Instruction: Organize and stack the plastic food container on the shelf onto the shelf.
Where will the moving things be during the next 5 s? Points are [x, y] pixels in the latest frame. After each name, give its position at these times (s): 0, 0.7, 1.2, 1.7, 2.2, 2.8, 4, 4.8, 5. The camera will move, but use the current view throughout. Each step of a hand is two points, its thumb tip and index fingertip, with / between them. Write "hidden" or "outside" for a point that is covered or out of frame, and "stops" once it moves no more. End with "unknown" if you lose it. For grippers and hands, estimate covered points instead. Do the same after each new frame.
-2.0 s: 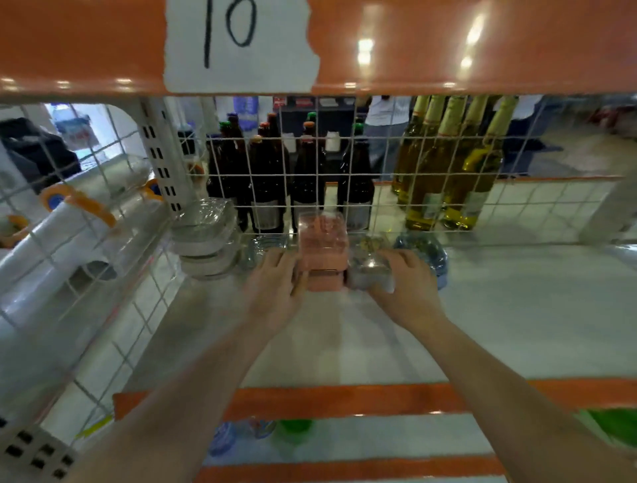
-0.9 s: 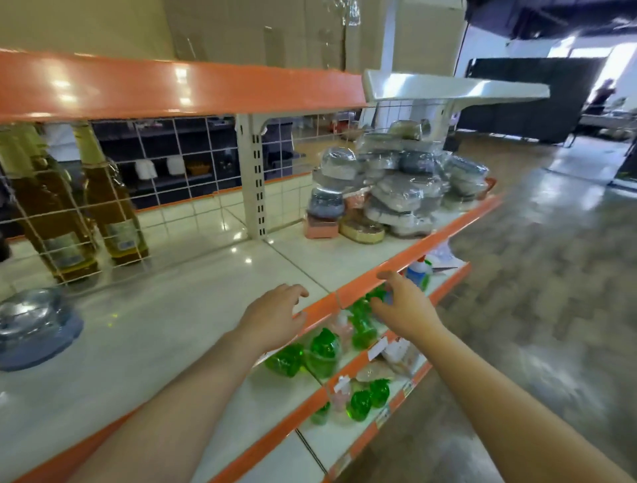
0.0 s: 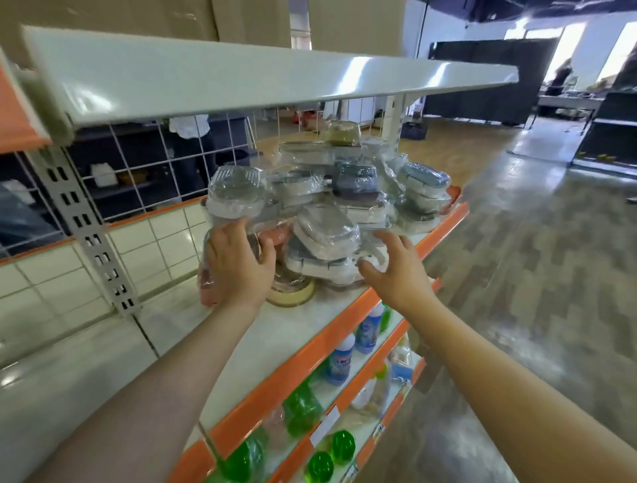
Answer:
clear ribbed-lid container with white base: [237, 192] [241, 186] [236, 186] [230, 190] [232, 191] [188, 214] hidden hidden hidden
clear wrapped container with white base: [306, 153] [306, 153] [301, 153] [300, 155] [296, 156] [266, 160] outside hidden hidden
left hand: [266, 239]/[246, 218] [271, 196]/[204, 176] [270, 184]/[201, 177] [258, 189]/[198, 184] [258, 194]/[198, 181] [224, 212]/[158, 213] unknown
right hand: [360, 258]/[374, 226] [332, 173]/[335, 150] [318, 155]/[326, 149] [299, 158]/[314, 139] [293, 161]/[308, 142] [272, 181]/[284, 152] outside unknown

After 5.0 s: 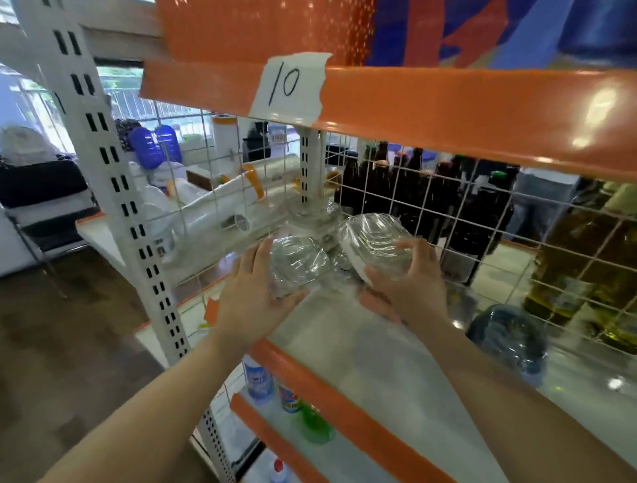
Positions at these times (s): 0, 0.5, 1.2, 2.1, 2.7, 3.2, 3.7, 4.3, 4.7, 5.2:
clear ribbed-lid container with white base: [299, 264] [282, 246] [298, 293] [296, 302] [296, 302] [296, 302] [296, 302] [296, 302] [302, 303] [303, 300]
clear wrapped container with white base: [376, 246] [356, 242] [353, 257] [323, 253] [305, 198] [320, 198] [315, 195] [316, 195] [311, 200] [311, 200]
left hand: [316, 285]/[267, 236] [278, 259]/[257, 220] [287, 302]/[278, 261] [306, 236]/[302, 242] [307, 192]/[287, 192] [319, 207]/[293, 177] [317, 208]/[298, 189] [320, 210]/[301, 181] [307, 277]/[298, 261] [297, 320]/[291, 275]
right hand: [368, 268]/[394, 244] [338, 258]/[369, 240] [336, 273]/[368, 254] [319, 282]/[337, 244] [345, 267]/[356, 239] [349, 276]/[360, 248] [353, 281]/[362, 253] [353, 278]/[363, 251] [346, 291]/[355, 266] [340, 292]/[352, 264]

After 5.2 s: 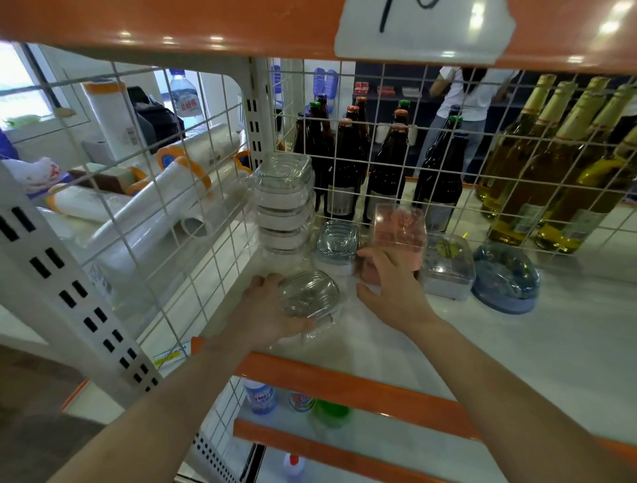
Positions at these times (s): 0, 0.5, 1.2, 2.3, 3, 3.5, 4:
clear ribbed-lid container with white base: [308, 299] [320, 290] [301, 302] [266, 279] [266, 278] [266, 278] hidden
left hand: [316, 325]/[283, 275] [306, 321]/[315, 249] [253, 278]/[257, 260] [232, 298]/[238, 291] [280, 303]/[285, 297] [453, 362]/[446, 348] outside
right hand: [358, 279]/[359, 245] [334, 275]/[338, 243] [317, 294]/[330, 276] [264, 301]/[270, 277] [348, 307]/[348, 281] [555, 390]/[551, 356] outside

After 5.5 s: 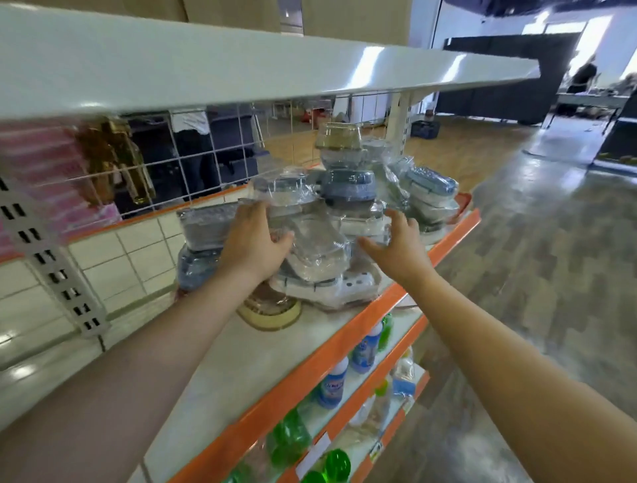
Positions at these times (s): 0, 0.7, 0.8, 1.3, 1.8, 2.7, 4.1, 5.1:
white container with blue-tinted clear lid: [284, 188] [288, 183] [290, 183] [289, 187] [286, 186] [291, 188] outside hidden
dark blue oval container: [348, 186] [340, 184] [340, 185] [340, 191] [337, 190] [346, 191] [97, 347] outside
left hand: [292, 228]/[273, 202] [318, 181]/[261, 171] [317, 182]/[263, 166] [312, 182]/[274, 178] [305, 184]/[277, 179] [312, 189]/[278, 178] outside unknown
right hand: [357, 238]/[384, 209] [329, 187]/[354, 167] [329, 188]/[350, 168] [330, 194]/[344, 171] [324, 187]/[351, 167] [338, 193]/[356, 173] [62, 383]/[109, 313] outside

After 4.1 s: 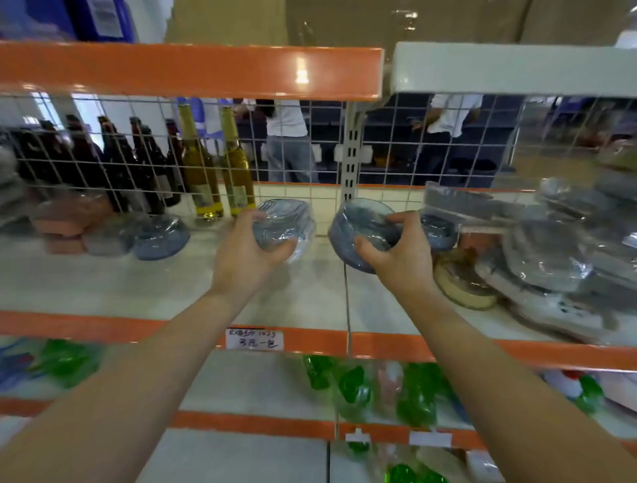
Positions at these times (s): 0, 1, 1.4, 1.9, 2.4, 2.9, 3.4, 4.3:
white container with blue-tinted clear lid: [283, 228] [71, 240] [47, 212] [50, 192] [36, 198] [14, 205] outside outside
dark blue oval container: [364, 234] [179, 228] [165, 221] [162, 222] [160, 222] [144, 219] stops
left hand: [293, 237]/[265, 213] [82, 248]/[52, 235] [59, 217]/[35, 208] [57, 199]/[40, 186] [38, 215]/[25, 191] [20, 220]/outside outside outside
right hand: [355, 236]/[385, 216] [156, 226]/[176, 210] [141, 224]/[164, 207] [134, 222]/[155, 209] [126, 220]/[151, 205] [99, 213]/[113, 201] [42, 217]/[61, 204] outside

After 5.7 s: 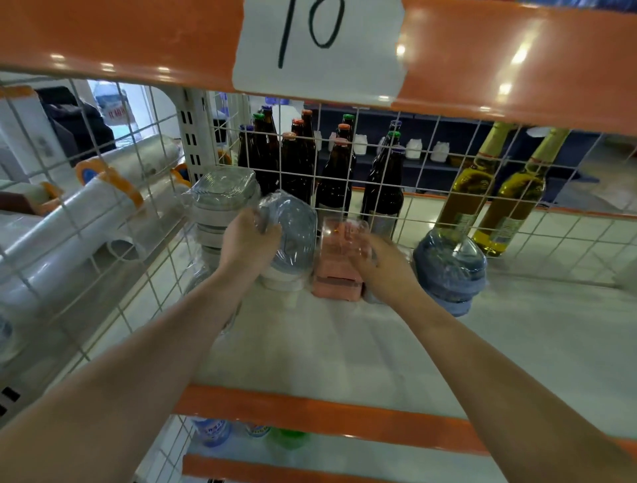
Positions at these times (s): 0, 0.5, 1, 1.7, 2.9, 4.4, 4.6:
white container with blue-tinted clear lid: [287, 234] [296, 234] [297, 242] [290, 237] [316, 246] hidden hidden
left hand: [274, 222]/[268, 223] [305, 252]/[278, 209] [307, 268]/[297, 231] [294, 256]/[292, 240] [512, 313]/[498, 316] outside outside
right hand: [352, 245]/[350, 231] [346, 256]/[340, 248] [346, 258]/[341, 248] [347, 259]/[339, 240] [628, 355]/[624, 333] outside outside

